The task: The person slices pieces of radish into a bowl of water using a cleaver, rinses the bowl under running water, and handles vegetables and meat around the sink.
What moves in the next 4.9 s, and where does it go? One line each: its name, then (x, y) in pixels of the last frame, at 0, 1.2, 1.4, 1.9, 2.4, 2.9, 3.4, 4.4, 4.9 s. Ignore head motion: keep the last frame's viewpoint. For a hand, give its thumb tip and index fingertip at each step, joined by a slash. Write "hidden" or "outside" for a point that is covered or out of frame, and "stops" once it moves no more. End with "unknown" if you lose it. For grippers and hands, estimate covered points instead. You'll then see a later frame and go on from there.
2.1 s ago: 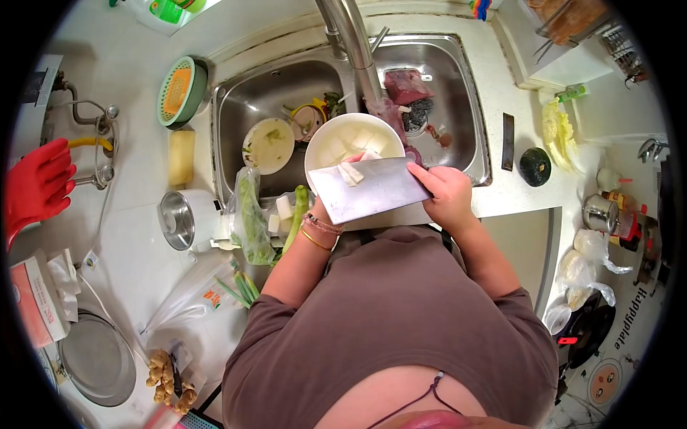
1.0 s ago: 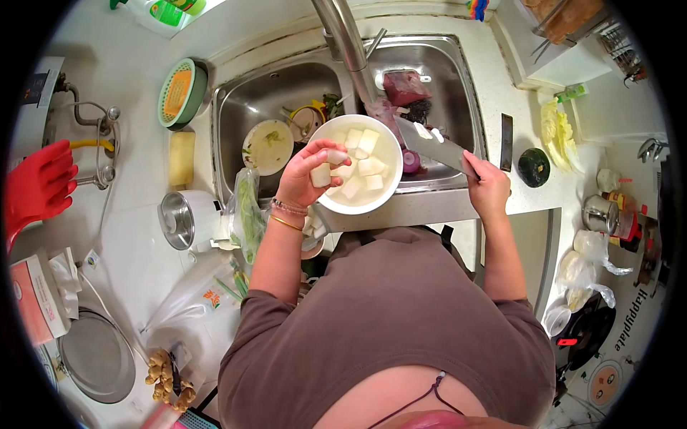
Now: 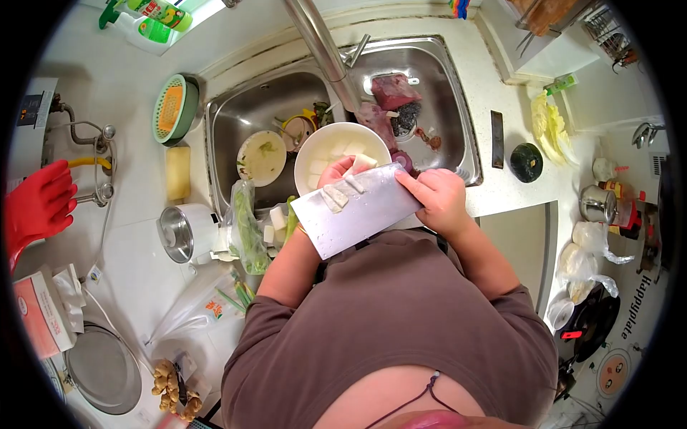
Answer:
steel cleaver: (360, 209) (408, 147) (406, 146) (399, 151) (403, 153) (390, 155) (377, 178) (335, 218) (339, 216)
white radish chunk: hidden (351, 189) (347, 190) (319, 191) (326, 196) (333, 202) (334, 202) hidden hidden
white radish chunk: (364, 164) (360, 161) (350, 156) (322, 171) hidden hidden hidden hidden hidden
white radish chunk: hidden hidden hidden hidden (369, 153) (344, 173) (333, 183) (350, 163) (351, 164)
left hand: (362, 163)/(369, 158) (356, 160)/(364, 158) (349, 156)/(354, 146) (325, 167)/(325, 157) (370, 164)/(360, 159) (343, 178)/(355, 168) (326, 169)/(340, 156) (344, 167)/(355, 157) (343, 168)/(353, 153)
right hand: (418, 196)/(400, 175) (445, 160)/(443, 152) (441, 163)/(440, 153) (436, 166)/(435, 156) (440, 168)/(440, 161) (428, 172)/(427, 163) (418, 183)/(411, 170) (392, 202)/(373, 181) (395, 199)/(376, 178)

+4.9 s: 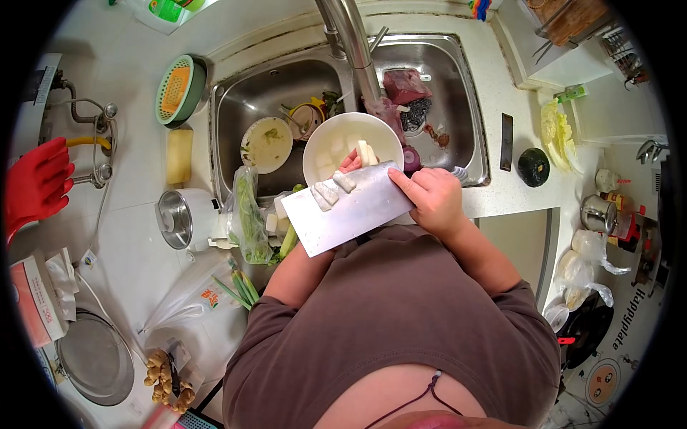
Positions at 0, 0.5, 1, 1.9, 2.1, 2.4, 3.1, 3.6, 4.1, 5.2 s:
steel cleaver: (352, 207) (376, 175) (388, 169) (405, 160) (415, 150) (404, 155) (347, 207) (359, 189) (414, 137) (397, 148)
white radish chunk: hidden hidden hidden (346, 188) (338, 187) (340, 185) hidden hidden (338, 200) hidden
white radish chunk: (366, 154) (357, 145) (357, 149) (358, 175) (354, 170) (349, 158) (361, 154) (363, 152) (347, 172) (256, 223)
left hand: (357, 159)/(368, 144) (326, 155)/(355, 138) (337, 154)/(345, 145) (349, 162)/(363, 156) (344, 164)/(358, 154) (334, 159)/(347, 143) (350, 160)/(359, 144) (346, 157)/(361, 143) (336, 174)/(350, 151) (270, 214)/(267, 205)
right hand: (410, 193)/(393, 171) (432, 175)/(419, 154) unknown

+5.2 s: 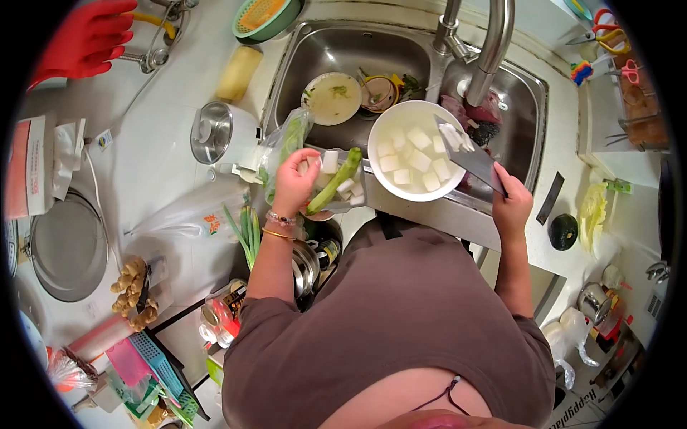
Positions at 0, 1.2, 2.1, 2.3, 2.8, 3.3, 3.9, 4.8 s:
steel cleaver: (470, 157) (476, 156) (414, 180) (398, 179) (396, 179) (427, 156) (397, 171) (381, 180)
white radish chunk: hidden hidden (421, 128) (414, 129) (416, 131) (417, 125) (403, 126) (400, 129)
left hand: (322, 164)/(322, 154) (396, 157)/(400, 138) (410, 130)/(424, 128) (403, 134)/(421, 126) (399, 140)/(422, 133) (399, 142)/(420, 132) (386, 136)/(398, 123) (387, 121)/(396, 116)
right hand: (497, 184)/(495, 164) (503, 182)/(503, 165) (470, 194)/(464, 166) (457, 189)/(448, 160) (456, 182)/(446, 156) (481, 170)/(476, 146) (459, 175)/(448, 148) (443, 179)/(433, 154)

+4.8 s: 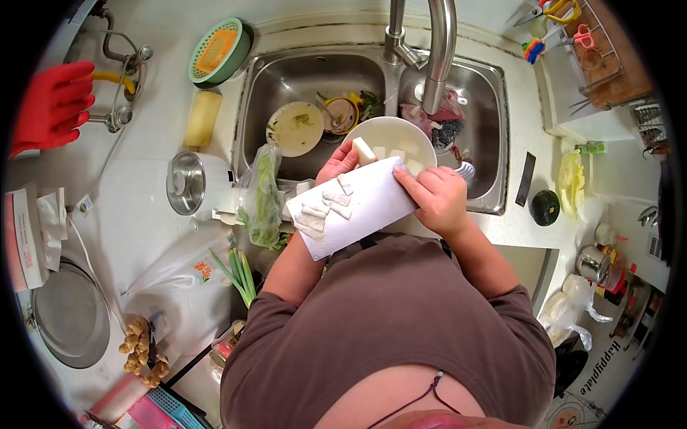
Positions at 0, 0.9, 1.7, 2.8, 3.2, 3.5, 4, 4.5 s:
steel cleaver: (354, 206) (373, 188) (387, 132) (381, 145) (380, 120) (429, 107) (458, 149) (446, 157)
white radish chunk: (364, 151) (367, 155) (289, 198) hidden hidden hidden hidden hidden
left hand: (350, 146)/(358, 139) (348, 157)/(359, 147) (293, 201)/(289, 190) (312, 181)/(301, 168) (395, 149)/(381, 104) (345, 119)/(327, 98) (389, 165)/(397, 148) (389, 152)/(390, 138)
right hand: (413, 192)/(399, 171) (430, 180)/(416, 159) (440, 148)/(428, 125) (431, 154)/(424, 135) (422, 136)/(424, 133) (473, 137)/(476, 133) (492, 181)/(496, 174) (473, 190)/(479, 176)

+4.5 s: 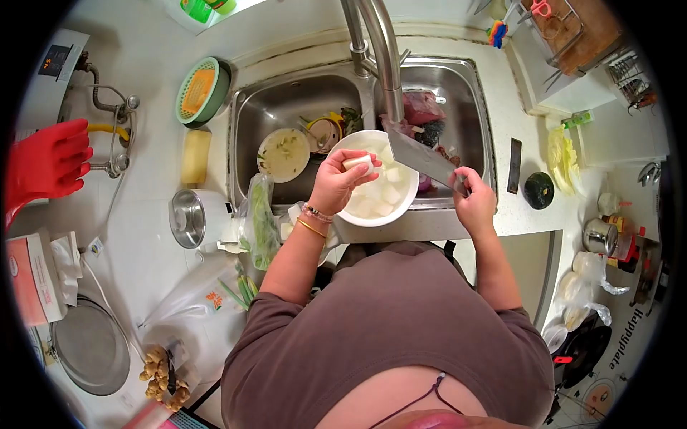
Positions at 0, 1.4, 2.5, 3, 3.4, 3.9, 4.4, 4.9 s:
steel cleaver: (423, 160) (351, 214) (338, 214) (326, 219) (330, 210) (328, 210) (334, 175) (319, 207)
white radish chunk: (359, 164) (351, 164) (340, 159) (337, 164) (334, 162) (331, 166) hidden hidden
left hand: (363, 166)/(364, 151) (355, 168)/(361, 164) (333, 163)/(348, 164) (328, 168)/(343, 171) (310, 185)/(331, 171) (313, 191)/(335, 168) (303, 195)/(309, 184) (295, 198)/(307, 180)
right hand: (455, 187)/(459, 173) (406, 192)/(385, 173) (394, 202)/(376, 181) (379, 202)/(362, 184) (384, 193)/(365, 172) (382, 189)/(361, 171) (384, 170)/(365, 155) (367, 182)/(347, 170)

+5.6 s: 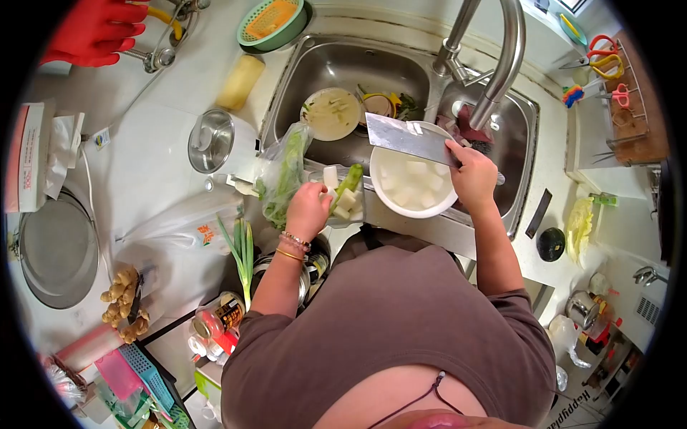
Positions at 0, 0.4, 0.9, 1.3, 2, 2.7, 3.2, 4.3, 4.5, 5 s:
steel cleaver: (412, 139) (445, 143) (469, 163) (472, 167) (466, 185) (405, 209) (397, 198) (373, 188) (373, 188) (385, 182)
white radish chunk: hidden hidden (410, 157) (419, 159) (429, 166) (424, 158) (409, 154) (399, 135) stops
left hand: (329, 196)/(324, 189) (425, 171)/(424, 153) (419, 144)/(426, 146) (425, 165)/(428, 147) (432, 170)/(436, 159) (412, 153)/(414, 148) (396, 151)/(396, 150) (385, 144)/(406, 146) (383, 148)/(397, 139) (380, 151)/(396, 134)
right hand: (455, 163)/(449, 143) (484, 177)/(482, 155) (497, 194)/(499, 181) (497, 201)/(500, 187) (497, 213)/(499, 195) (461, 207)/(453, 181) (452, 195)/(444, 171) (428, 190)/(421, 164) (430, 188)/(422, 163) (440, 182)/(432, 157)

